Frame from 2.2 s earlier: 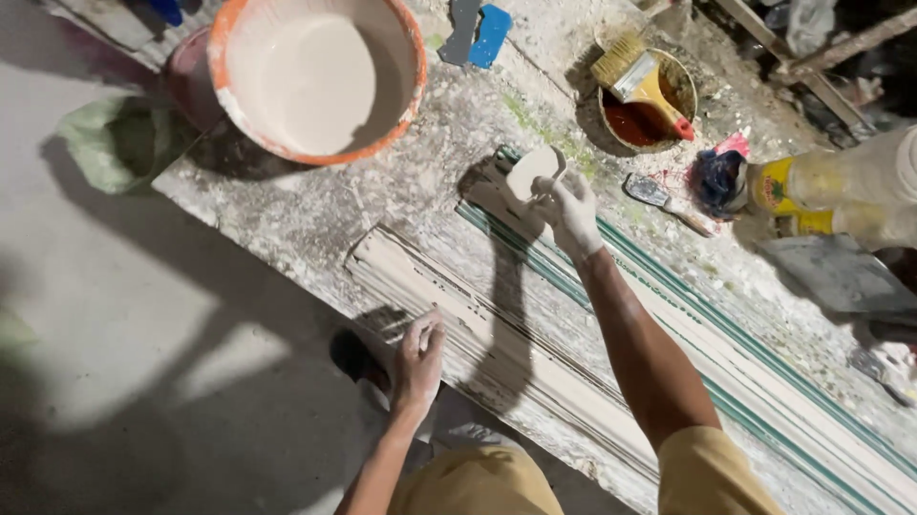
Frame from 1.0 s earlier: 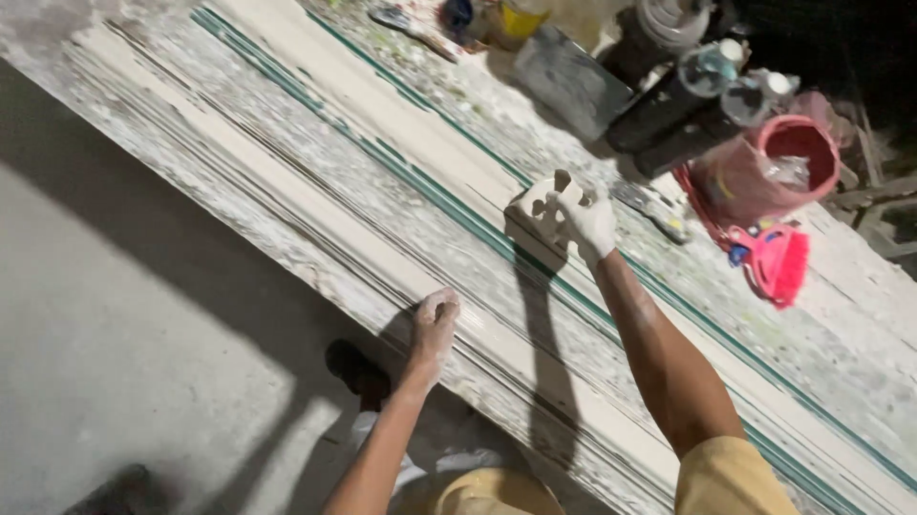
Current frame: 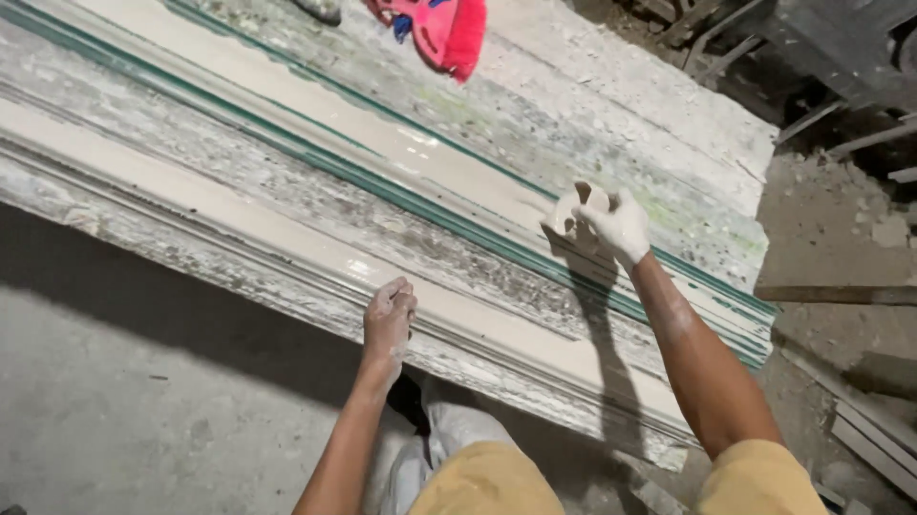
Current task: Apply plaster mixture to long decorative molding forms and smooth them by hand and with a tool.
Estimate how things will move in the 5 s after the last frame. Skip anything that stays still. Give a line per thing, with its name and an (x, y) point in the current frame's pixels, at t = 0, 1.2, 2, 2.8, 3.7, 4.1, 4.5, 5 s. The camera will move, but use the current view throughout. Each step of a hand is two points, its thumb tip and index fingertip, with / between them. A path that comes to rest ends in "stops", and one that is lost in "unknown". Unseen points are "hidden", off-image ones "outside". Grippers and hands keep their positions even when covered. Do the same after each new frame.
plaster-coated plastic scoop cup: (577, 209) (677, 250) outside outside outside outside outside outside
left hand: (408, 292)/(405, 277) (428, 301)/(425, 294) (24, 185)/(49, 181) outside outside outside outside outside
right hand: (577, 209)/(605, 198) (677, 266)/(692, 226) (213, 19)/outside outside outside outside outside outside

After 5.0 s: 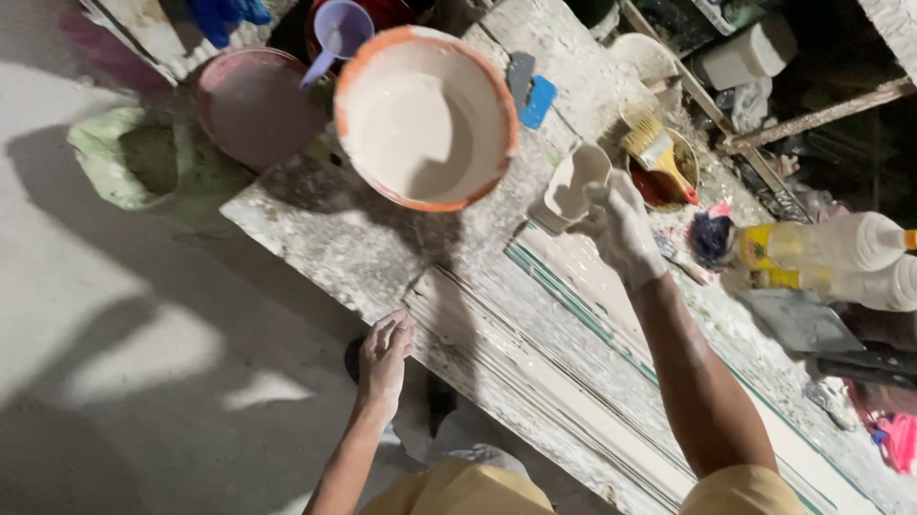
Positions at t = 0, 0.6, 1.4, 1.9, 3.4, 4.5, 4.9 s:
plaster-coated plastic scoop cup: (576, 186) (555, 207) (684, 334) (779, 417) outside outside outside
left hand: (402, 326)/(403, 316) (463, 407)/(459, 395) (584, 491)/(576, 474) outside outside outside outside
right hand: (590, 188)/(582, 166) (564, 212)/(580, 195) (695, 340)/(708, 319) (788, 434)/(800, 412) outside outside outside

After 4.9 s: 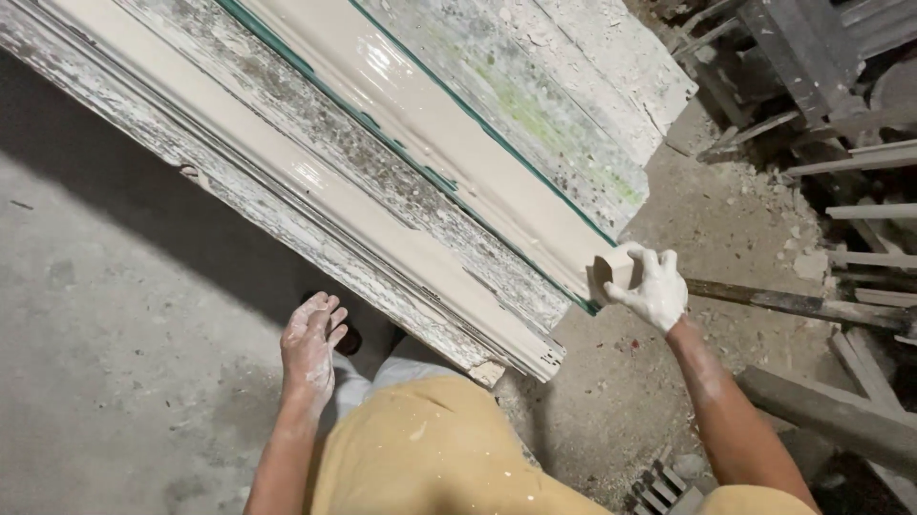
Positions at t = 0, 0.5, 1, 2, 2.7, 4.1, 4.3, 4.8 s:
plaster-coated plastic scoop cup: (616, 273) (488, 150) outside outside outside outside outside outside
left hand: (321, 308)/(323, 297) (227, 241)/(237, 231) outside outside outside outside outside outside
right hand: (605, 286)/(631, 248) (483, 173)/(504, 126) outside outside outside outside outside outside

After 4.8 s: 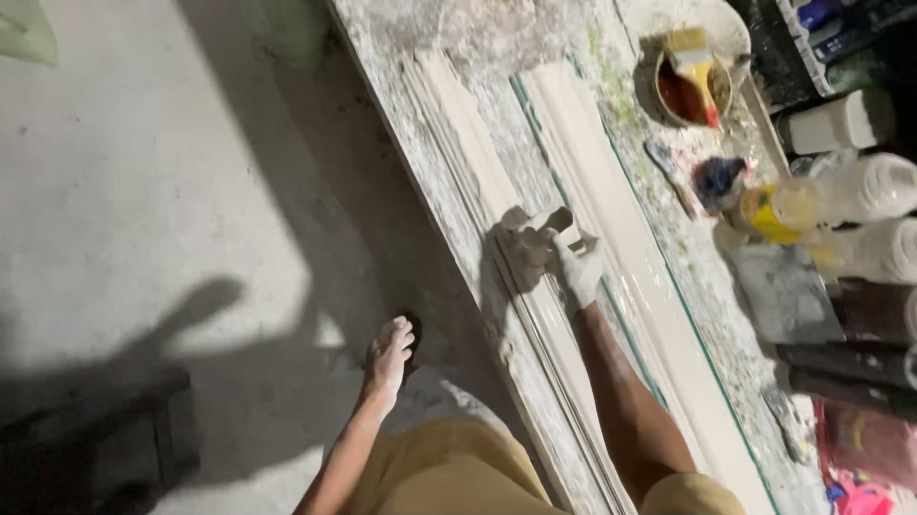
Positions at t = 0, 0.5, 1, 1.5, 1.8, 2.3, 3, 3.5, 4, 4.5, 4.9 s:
plaster-coated plastic scoop cup: (549, 233) (621, 376) outside outside outside outside outside outside outside outside outside
left hand: (400, 321)/(405, 315) (464, 462)/(469, 455) outside outside outside outside outside outside outside outside outside
right hand: (553, 232)/(578, 232) (621, 383)/(649, 375) outside outside outside outside outside outside outside outside outside

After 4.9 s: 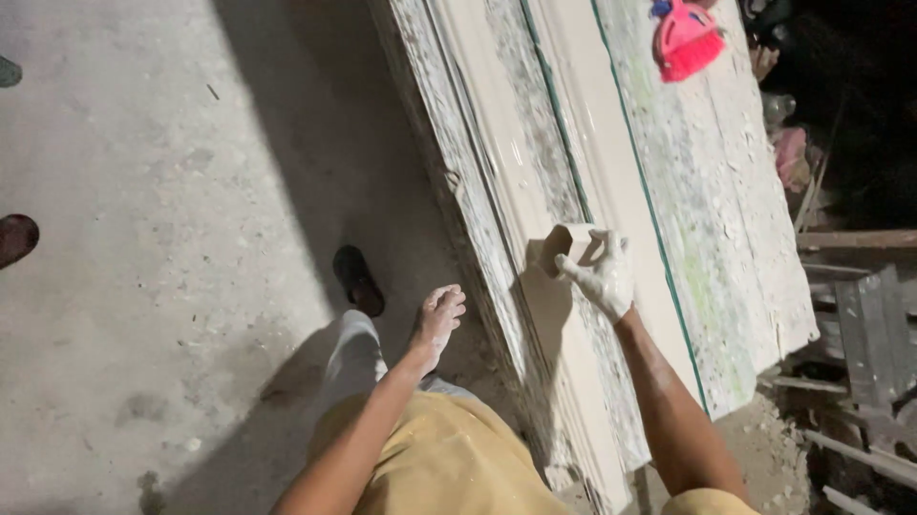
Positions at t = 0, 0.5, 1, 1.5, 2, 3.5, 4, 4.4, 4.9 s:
plaster-coated plastic scoop cup: (570, 249) outside outside outside outside outside outside outside hidden
left hand: (453, 293)/(457, 288) (343, 124)/(351, 131) outside outside outside outside outside outside outside
right hand: (559, 264)/(596, 238) outside outside outside outside outside outside outside outside

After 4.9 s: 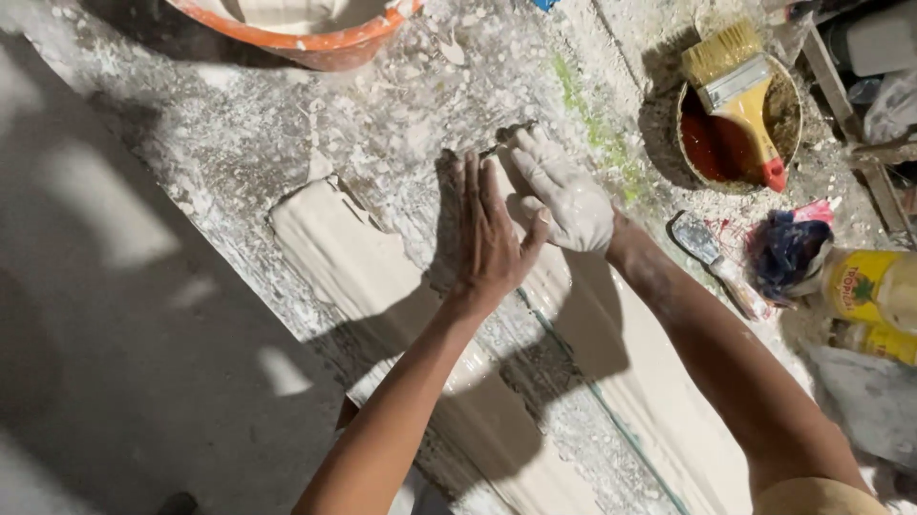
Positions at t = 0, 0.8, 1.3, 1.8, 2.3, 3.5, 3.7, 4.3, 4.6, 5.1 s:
left hand: (552, 219)/(495, 161) (624, 310)/(568, 280) outside/(717, 495) outside outside outside outside outside outside outside
right hand: (524, 205)/(517, 148) (598, 309)/(587, 272) (737, 514)/(734, 481) outside outside outside outside outside outside outside

